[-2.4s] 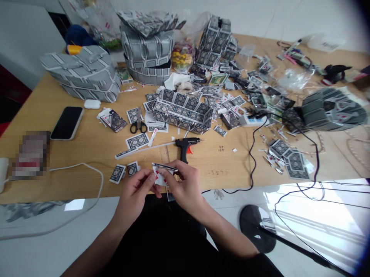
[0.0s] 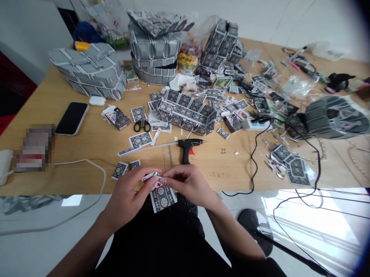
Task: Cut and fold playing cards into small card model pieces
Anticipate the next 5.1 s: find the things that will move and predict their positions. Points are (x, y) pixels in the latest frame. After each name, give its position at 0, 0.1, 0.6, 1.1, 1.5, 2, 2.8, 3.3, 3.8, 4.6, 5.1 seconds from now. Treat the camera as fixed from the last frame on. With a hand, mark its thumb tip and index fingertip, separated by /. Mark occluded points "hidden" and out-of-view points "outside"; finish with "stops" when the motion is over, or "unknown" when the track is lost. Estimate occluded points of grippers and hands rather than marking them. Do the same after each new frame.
folded playing card piece with red diamonds: (161, 192) (162, 192) (162, 189) (161, 188) (162, 188) (159, 193) (158, 194) (158, 194) (172, 228) (175, 251) (174, 244)
left hand: (155, 178)/(160, 173) (155, 177)/(160, 170) (158, 166)/(157, 173) (158, 167)/(159, 171) (158, 167)/(160, 172) (159, 169)/(158, 178) (159, 169)/(158, 178) (160, 171)/(158, 179) (168, 201)/(162, 210) (169, 227)/(159, 234) (164, 217)/(154, 223)
right hand: (159, 183)/(159, 182) (159, 181)/(160, 182) (158, 176)/(159, 178) (158, 173)/(158, 174) (160, 173)/(161, 176) (161, 185)/(168, 189) (164, 185)/(169, 189) (165, 186)/(171, 190) (171, 212)/(178, 214) (174, 236)/(178, 236) (169, 225)/(175, 229)

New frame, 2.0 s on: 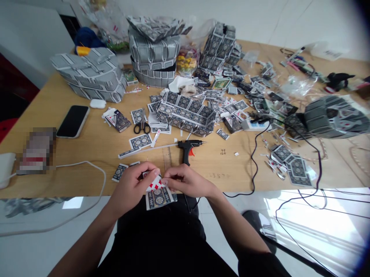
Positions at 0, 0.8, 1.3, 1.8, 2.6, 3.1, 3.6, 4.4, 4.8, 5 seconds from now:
folded playing card piece with red diamonds: (158, 194) (157, 196) (158, 195) (172, 230) (175, 252) (174, 245) (166, 201) (170, 204) (170, 208) (170, 208)
left hand: (159, 170)/(158, 179) (159, 171)/(157, 180) (160, 172)/(158, 181) (168, 202)/(162, 212) (169, 229)/(159, 236) (164, 218)/(154, 225) (158, 190)/(153, 195) (159, 190)/(157, 200) (163, 193)/(161, 198) (164, 193)/(159, 200)
right hand: (160, 187)/(167, 190) (163, 186)/(169, 191) (165, 187)/(171, 191) (171, 213)/(178, 215) (174, 237)/(178, 237) (169, 227)/(175, 230) (167, 191)/(175, 199) (165, 186)/(169, 194) (165, 187)/(176, 197) (164, 186)/(172, 198)

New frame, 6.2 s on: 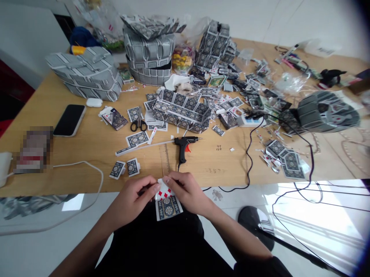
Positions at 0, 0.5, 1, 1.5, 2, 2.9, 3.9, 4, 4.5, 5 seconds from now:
left hand: (160, 185)/(155, 197) (158, 187)/(156, 197) (158, 189)/(156, 203) (157, 195)/(159, 200) (158, 193)/(155, 201) (158, 191)/(154, 204) stops
right hand: (163, 179)/(173, 192) (163, 179)/(169, 192) (162, 177)/(169, 190) (159, 182)/(162, 188) (156, 196)/(170, 194) (158, 192)/(175, 193) (162, 182)/(160, 185) (162, 182)/(160, 185) (160, 186)/(160, 187) (159, 184)/(159, 187)

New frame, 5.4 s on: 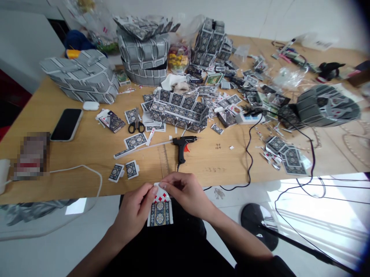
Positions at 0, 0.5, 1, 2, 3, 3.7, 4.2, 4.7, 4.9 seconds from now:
folded playing card piece with red diamonds: (160, 207) (164, 200) (164, 200) (164, 201) (163, 198) (163, 198) (163, 199) (163, 199) (165, 196)
right hand: (159, 185)/(159, 188) (161, 179)/(162, 181) (155, 185)/(158, 180) (153, 189)/(158, 182) (151, 187)/(157, 181) (152, 185)/(158, 180) (151, 185)/(156, 181) (152, 184)/(157, 180) (153, 182)/(158, 178)

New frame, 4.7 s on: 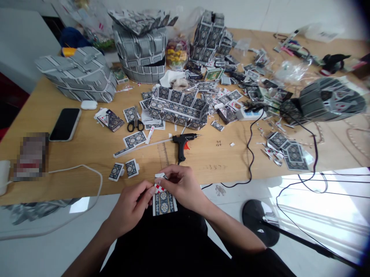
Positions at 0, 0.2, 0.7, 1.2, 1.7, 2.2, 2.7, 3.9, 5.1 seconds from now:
folded playing card piece with red diamonds: (164, 197) (165, 194) (165, 196) (165, 196) (163, 198) (162, 203) (162, 204) (157, 178) (154, 185)
left hand: (153, 188)/(153, 198) (152, 186)/(153, 198) (154, 189)/(154, 196) (153, 189)/(152, 198) (153, 188)/(150, 201) (153, 190)/(146, 204) (155, 191)/(148, 204) (148, 176)/(149, 174) (152, 182)/(148, 190)
right hand: (151, 183)/(157, 179) (153, 180)/(158, 176) (151, 183)/(157, 179) (151, 184)/(156, 179) (150, 185)/(155, 179) (150, 189)/(154, 187) (149, 187)/(156, 190) (155, 180)/(159, 166) (155, 177)/(157, 178)

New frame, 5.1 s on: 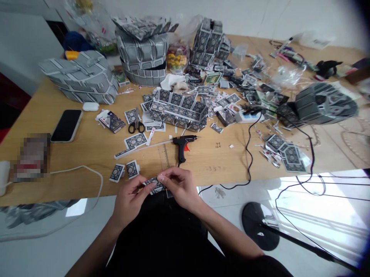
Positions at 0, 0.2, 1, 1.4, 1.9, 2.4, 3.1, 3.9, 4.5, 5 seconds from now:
folded playing card piece with red diamonds: (155, 185) (155, 185) (153, 185) (151, 196) (151, 192) (159, 178) (157, 173) (149, 173) stops
left hand: (153, 183)/(149, 191) (154, 183)/(149, 191) (155, 192)/(150, 177) (142, 192)/(141, 184) (148, 188)/(147, 181) (154, 176)/(153, 175) (153, 176)/(153, 174) (143, 175)/(145, 173) (144, 178)/(145, 179) (147, 176)/(148, 180)
right hand: (157, 178)/(158, 179) (159, 173)/(158, 180) (160, 181)/(157, 182) (159, 197)/(156, 190) (162, 202)/(161, 185) (171, 178)/(173, 180) (167, 173)/(166, 174) (159, 172)/(159, 172) (155, 180)/(155, 177) (157, 178)/(161, 181)

